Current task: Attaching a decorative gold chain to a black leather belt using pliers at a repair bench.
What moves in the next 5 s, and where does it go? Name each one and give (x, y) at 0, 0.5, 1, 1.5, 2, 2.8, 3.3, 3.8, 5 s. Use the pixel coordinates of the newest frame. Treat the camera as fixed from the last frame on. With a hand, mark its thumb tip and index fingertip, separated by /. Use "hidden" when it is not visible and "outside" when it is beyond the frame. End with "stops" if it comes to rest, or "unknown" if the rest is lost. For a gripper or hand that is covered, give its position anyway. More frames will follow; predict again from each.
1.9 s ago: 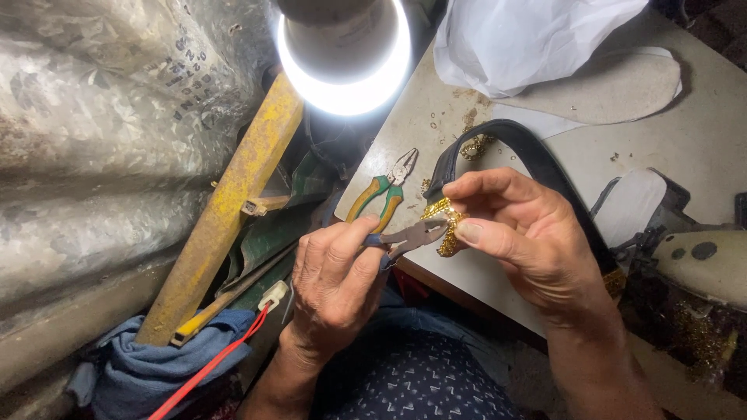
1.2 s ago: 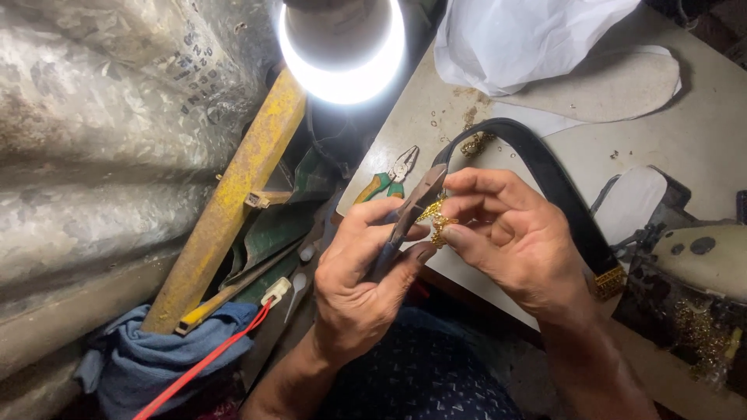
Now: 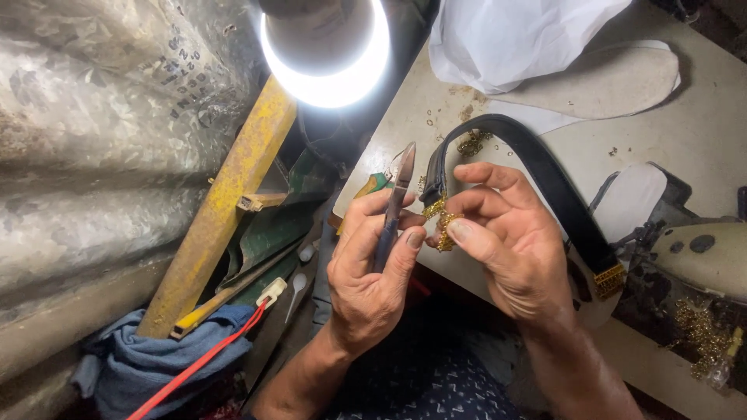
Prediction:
dark blue-handled pliers: (392, 217) (426, 259) (456, 233) (422, 241) stops
green and yellow pliers: (378, 183) (378, 183) (378, 183) (387, 187) (344, 224) (369, 229) (371, 225) (366, 228) (362, 230)
black leather belt with gold chain: (516, 133) (518, 122) (520, 121) (527, 121) (497, 106) (481, 114) (471, 116) (463, 119) (461, 118)
left hand: (414, 235)/(420, 228) (418, 268)/(403, 264) (452, 234)/(433, 226) (403, 202)/(366, 172) (347, 242)/(346, 220) (356, 235)/(345, 241) (353, 225)/(344, 236) (355, 231)/(339, 241) (350, 225)/(329, 265)
right hand: (454, 225)/(461, 174) (512, 212)/(523, 154) (491, 213)/(507, 160) (477, 210)/(487, 153) (470, 181)/(477, 118) (457, 202)/(478, 134) (453, 196)/(468, 144) (451, 184)/(469, 134) (440, 186)/(460, 148)

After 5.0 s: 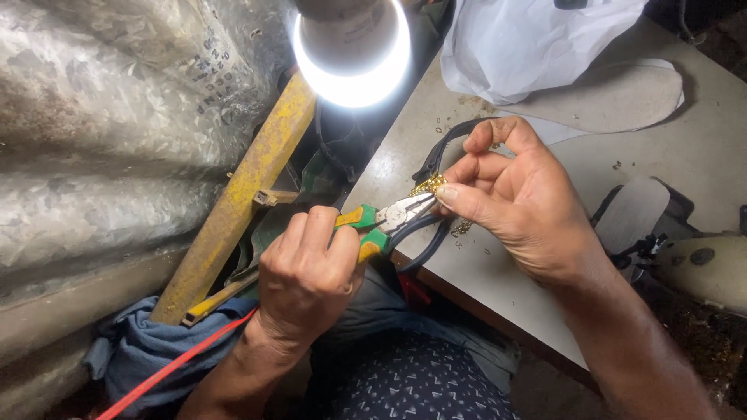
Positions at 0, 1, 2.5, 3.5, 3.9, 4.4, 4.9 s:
green and yellow pliers: (370, 229) (376, 263) (377, 261) (373, 262) (375, 267) (375, 270) (367, 252)
black leather belt with gold chain: (469, 126) (505, 131) (514, 151) (514, 150) (514, 153) (512, 152) (502, 142)
left hand: (358, 225)/(336, 262) (393, 285)/(385, 285) (376, 271)/(365, 267) (362, 262)/(355, 268) (365, 266)/(354, 276) (358, 269)/(341, 297) (377, 266)/(355, 262)
right hand: (447, 190)/(468, 154) (462, 199)/(476, 170) (454, 239)/(484, 224) (463, 228)/(472, 190) (463, 238)/(480, 195) (454, 239)/(485, 197) (464, 212)/(481, 175)

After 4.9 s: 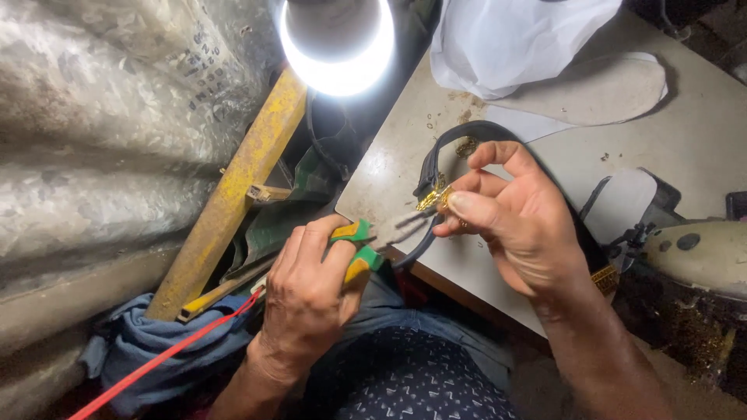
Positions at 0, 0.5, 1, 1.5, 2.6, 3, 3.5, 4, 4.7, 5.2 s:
green and yellow pliers: (363, 244) (382, 189) hidden hidden (326, 207) (326, 207) (326, 207) (326, 207) (383, 196) (373, 218)
black leather belt with gold chain: (493, 131) (494, 125) (484, 189) (511, 182) (501, 183) (496, 183) (483, 168) (468, 138) (482, 136) (497, 147)
left hand: (373, 256)/(351, 253) (390, 209)/(372, 200) (462, 205)/(505, 164) (468, 171)/(477, 166) (466, 170)/(474, 169) (458, 167)/(472, 169) (454, 167)/(466, 167) (449, 190)/(452, 178) (392, 219)/(362, 184) (364, 233)/(366, 227)
right hand: (457, 199)/(473, 164) (493, 170)/(501, 137) (508, 218)/(501, 197) (511, 167)/(514, 156) (504, 161)/(502, 146) (505, 163)/(498, 152) (499, 171)/(494, 155) (494, 176)/(495, 159) (501, 182)/(502, 168) (502, 205)/(508, 193)

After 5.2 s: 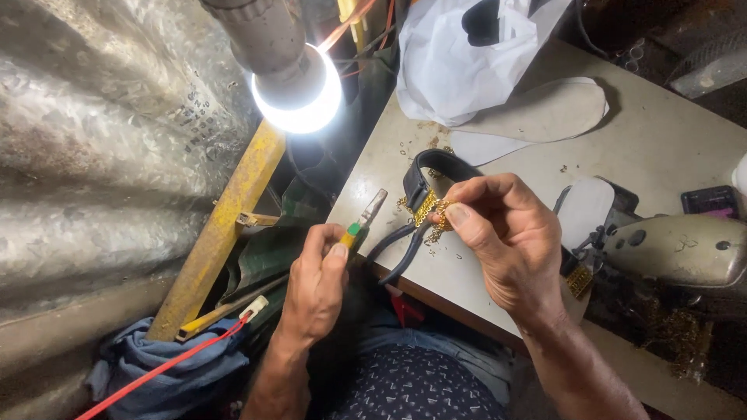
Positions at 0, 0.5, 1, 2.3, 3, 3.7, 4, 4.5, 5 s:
green and yellow pliers: (353, 234) (373, 283) (377, 281) (381, 299) (382, 295) (364, 263) (355, 218) (364, 209) (364, 209)
black leather belt with gold chain: (444, 161) (437, 164) (437, 163) (437, 169) (435, 169) (434, 161) (441, 164) (458, 177) (471, 191)
left hand: (343, 248)/(347, 243) (380, 308)/(397, 308) (384, 303)/(379, 311) (367, 312)/(378, 341) (368, 304)/(384, 332) (371, 280)/(368, 289) (365, 235)/(346, 235) (365, 247)/(357, 241) (360, 335)/(331, 306)
right hand: (454, 210)/(458, 199) (443, 228)/(448, 217) (438, 233)/(443, 224) (433, 258)/(435, 241) (433, 256)/(434, 240) (447, 221)/(449, 210) (470, 223)/(470, 214) (500, 232)/(502, 222) (490, 241)/(489, 235)

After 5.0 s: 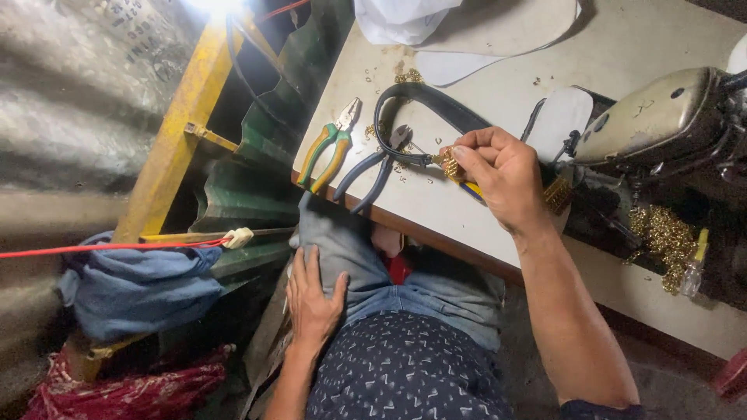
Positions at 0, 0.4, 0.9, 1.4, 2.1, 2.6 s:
dark blue-handled pliers: (376, 169) (376, 169) (376, 169) (383, 156) (353, 165) (351, 163)
black leather belt with gold chain: (430, 98) (433, 99) (429, 93) (412, 81) (411, 75) (417, 76)
left hand: (343, 274)/(313, 246) (338, 274)/(294, 246) (358, 227)/(343, 205) (378, 177)/(359, 150) (360, 190)/(344, 179) (418, 149)/(422, 146)
right hand: (453, 150)/(454, 147) (458, 151)/(459, 142) (479, 140)/(462, 139) (472, 139)/(471, 109) (479, 110)/(475, 83) (486, 109)/(474, 93)

